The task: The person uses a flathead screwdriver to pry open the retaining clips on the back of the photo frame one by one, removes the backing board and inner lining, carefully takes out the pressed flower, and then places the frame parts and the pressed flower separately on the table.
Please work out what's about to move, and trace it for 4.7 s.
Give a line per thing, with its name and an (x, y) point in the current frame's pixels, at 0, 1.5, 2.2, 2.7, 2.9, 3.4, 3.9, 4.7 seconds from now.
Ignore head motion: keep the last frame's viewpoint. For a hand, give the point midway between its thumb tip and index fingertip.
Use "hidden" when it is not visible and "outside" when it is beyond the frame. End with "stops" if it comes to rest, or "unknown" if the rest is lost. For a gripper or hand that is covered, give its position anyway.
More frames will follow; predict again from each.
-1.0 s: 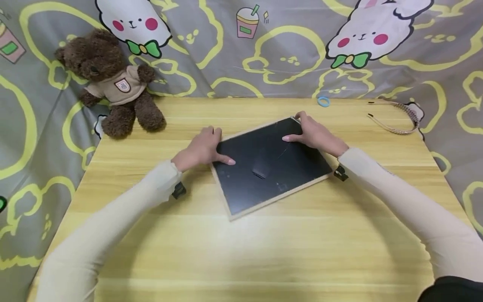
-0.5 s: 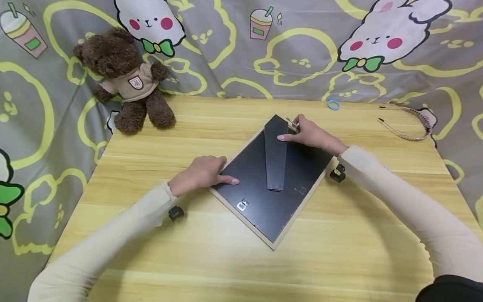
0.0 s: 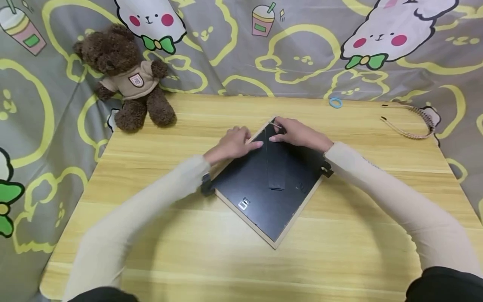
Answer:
yellow-handled flathead screwdriver: (281, 128) (288, 135) (286, 135) (285, 136) (285, 135) (284, 133) (321, 124) hidden
right hand: (276, 135) (271, 133) (271, 134) (270, 134) (270, 134) (271, 130) (312, 125) unknown

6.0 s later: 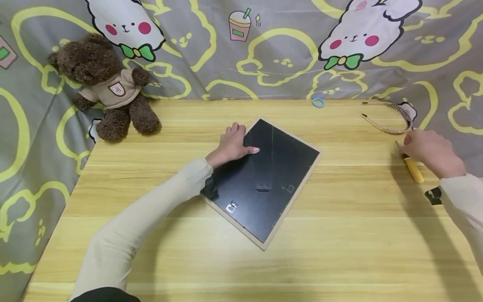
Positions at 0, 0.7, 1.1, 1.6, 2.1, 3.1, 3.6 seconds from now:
light wooden photo frame with clear pane: (262, 179) (268, 173) (268, 176) (259, 162) (255, 165) (250, 176) (248, 176)
black backing board with stand: (262, 178) (268, 172) (268, 175) (259, 161) (255, 164) (250, 175) (242, 169)
left hand: (253, 140) (249, 145) (213, 170) (221, 129) (217, 136) (216, 137) (206, 145)

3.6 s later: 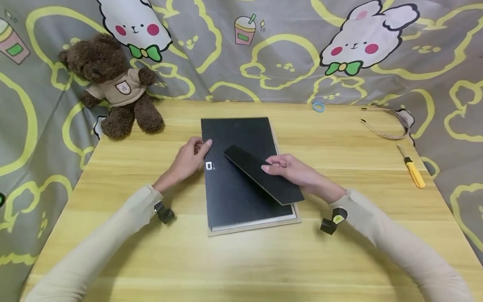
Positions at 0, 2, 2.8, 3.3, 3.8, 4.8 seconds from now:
black backing board with stand: (243, 169) (347, 162) stops
pink pressed flower sprig, broad cluster: hidden (280, 152) (280, 152) (280, 152) (280, 152) (261, 158)
left hand: (209, 144) (308, 152) (311, 151) (293, 136) (212, 132) (208, 134)
right hand: (265, 173) (377, 169) (374, 165) (368, 152) (291, 178) (270, 173)

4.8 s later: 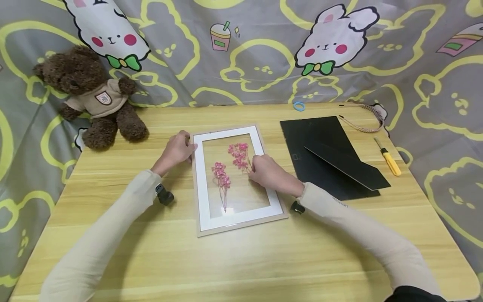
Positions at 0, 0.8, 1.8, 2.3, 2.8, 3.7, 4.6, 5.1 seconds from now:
black backing board with stand: (326, 157) (326, 157) (319, 151) stops
pink pressed flower sprig, broad cluster: (242, 162) (244, 158) (244, 158) (244, 158) (243, 157) (245, 127) (270, 122) (269, 122)
right hand: (254, 176) (296, 149) (298, 147) (297, 146) (257, 168) (256, 146) (273, 131) (273, 134)

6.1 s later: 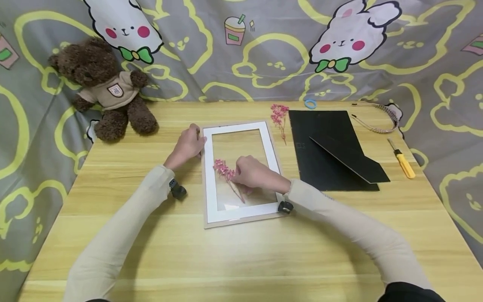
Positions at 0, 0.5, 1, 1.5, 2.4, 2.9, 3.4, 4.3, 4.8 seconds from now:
light wooden photo frame with clear pane: (244, 171) (244, 171) (239, 164) stops
pink pressed flower sprig, narrow cluster: (229, 177) (259, 149) (287, 155) (286, 158) hidden hidden (287, 164) stops
white rectangular mat liner: (244, 170) (244, 170) (239, 163) (238, 163) (240, 161) (241, 161) (241, 162) (240, 158) (223, 155)
left hand: (202, 133) (201, 132) (199, 128) (199, 127) (204, 124) (222, 126) (222, 127) (214, 135) (196, 124)
right hand: (236, 183) (265, 153) (294, 158) (293, 164) (269, 164) (267, 168) (265, 161) (265, 144) (271, 145)

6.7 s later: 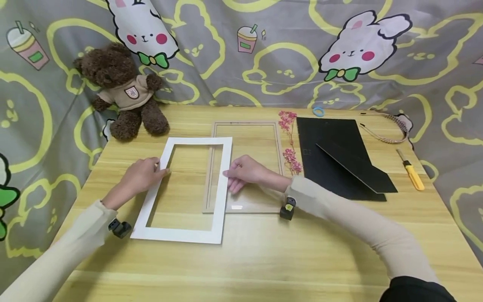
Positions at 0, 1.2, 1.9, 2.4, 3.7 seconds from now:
light wooden photo frame with clear pane: (247, 165) (247, 165) (247, 163) (246, 155) (246, 143)
white rectangular mat liner: (188, 185) (152, 182) stops
left hand: (161, 173) (123, 169) (124, 166) (149, 155) (223, 147)
right hand: (225, 177) (246, 196) (250, 212) (250, 200) (250, 173)

